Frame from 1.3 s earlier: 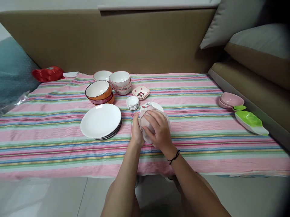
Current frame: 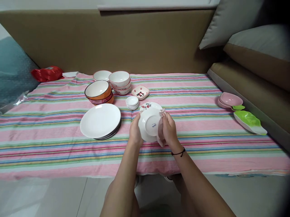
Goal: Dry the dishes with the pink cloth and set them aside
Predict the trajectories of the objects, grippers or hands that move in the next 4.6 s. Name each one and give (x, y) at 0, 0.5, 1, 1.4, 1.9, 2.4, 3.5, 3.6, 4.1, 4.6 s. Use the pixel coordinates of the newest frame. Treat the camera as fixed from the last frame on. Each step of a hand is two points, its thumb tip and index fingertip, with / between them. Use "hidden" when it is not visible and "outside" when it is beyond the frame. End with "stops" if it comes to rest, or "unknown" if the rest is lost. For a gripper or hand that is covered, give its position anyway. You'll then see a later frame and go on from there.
pink cloth: (161, 131) (143, 121) (143, 125) (150, 138) (144, 127) (148, 125) (145, 118) (144, 118) (147, 118) (147, 116)
small white plate with red flowers: (151, 125) (149, 129) (148, 130) (150, 134) (149, 130) (146, 127) (155, 127) (152, 126) (149, 124) (162, 124)
left hand: (141, 112)/(146, 111) (137, 114)/(144, 112) (137, 112)/(146, 111) (152, 124)/(150, 131) (137, 114)/(145, 116) (134, 112)/(148, 110) (154, 119)/(159, 112) (151, 118)/(157, 113) (143, 115)/(154, 112) (164, 135)/(156, 109)
right hand: (164, 113)/(158, 112) (145, 126)/(139, 116) (146, 126)/(142, 118) (145, 128)/(150, 126) (140, 128)/(139, 115) (148, 122)/(146, 109) (156, 118)/(149, 107) (151, 122)/(144, 111) (149, 126)/(143, 113) (166, 113)/(160, 103)

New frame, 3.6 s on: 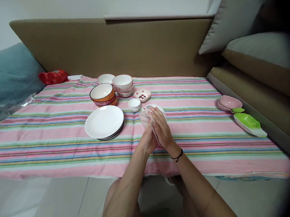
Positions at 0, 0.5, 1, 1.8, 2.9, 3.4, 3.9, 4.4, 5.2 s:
pink cloth: (147, 119) (149, 118) (150, 117) (146, 124) (153, 118) (152, 122) (154, 119) (154, 120) (160, 122)
small white plate with red flowers: (154, 127) (151, 125) (164, 125) (139, 115) (150, 123) (137, 114) (145, 116) (146, 118) (158, 123)
left hand: (153, 119)/(159, 114) (146, 116)/(157, 113) (167, 135)/(158, 110) (127, 116)/(139, 109) (138, 115)/(148, 110) (123, 115)/(139, 107) (138, 116)/(150, 113) (137, 118)/(149, 114) (148, 117)/(160, 112)
right hand: (153, 123)/(147, 112) (151, 127)/(146, 114) (168, 114)/(162, 105) (148, 131)/(143, 119) (153, 124)/(152, 111) (153, 129)/(147, 118) (141, 138)/(140, 119) (141, 136)/(138, 120) (162, 117)/(164, 103)

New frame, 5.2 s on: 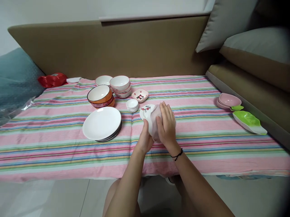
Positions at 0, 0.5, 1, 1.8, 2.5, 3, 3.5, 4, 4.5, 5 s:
pink cloth: (156, 122) (154, 121) (148, 127) (164, 138) (167, 135) (170, 127) (170, 127) (170, 127) (172, 127) (168, 130)
small white plate with red flowers: (155, 124) (145, 114) (159, 120) (156, 119) (150, 120) (200, 108) (229, 122) (227, 121) (227, 121) (225, 122)
left hand: (144, 117)/(157, 113) (132, 116)/(148, 111) (168, 130)/(165, 114) (149, 117)/(148, 113) (132, 113)/(143, 111) (140, 110)/(150, 110) (144, 112)/(149, 113) (148, 115)/(150, 115) (169, 134)/(165, 133) (161, 119)/(162, 122)
right hand: (159, 117)/(160, 103) (143, 128)/(141, 114) (164, 113)/(155, 110) (167, 112)/(164, 119) (170, 114)/(166, 118) (205, 112)/(202, 113) (227, 125)/(225, 124) (214, 122)/(212, 121) (192, 115)/(200, 112) (222, 125)/(229, 125)

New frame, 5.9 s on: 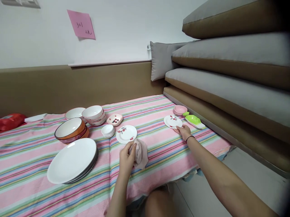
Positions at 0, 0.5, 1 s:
small white plate with red flowers: (173, 122) (171, 119) (168, 116)

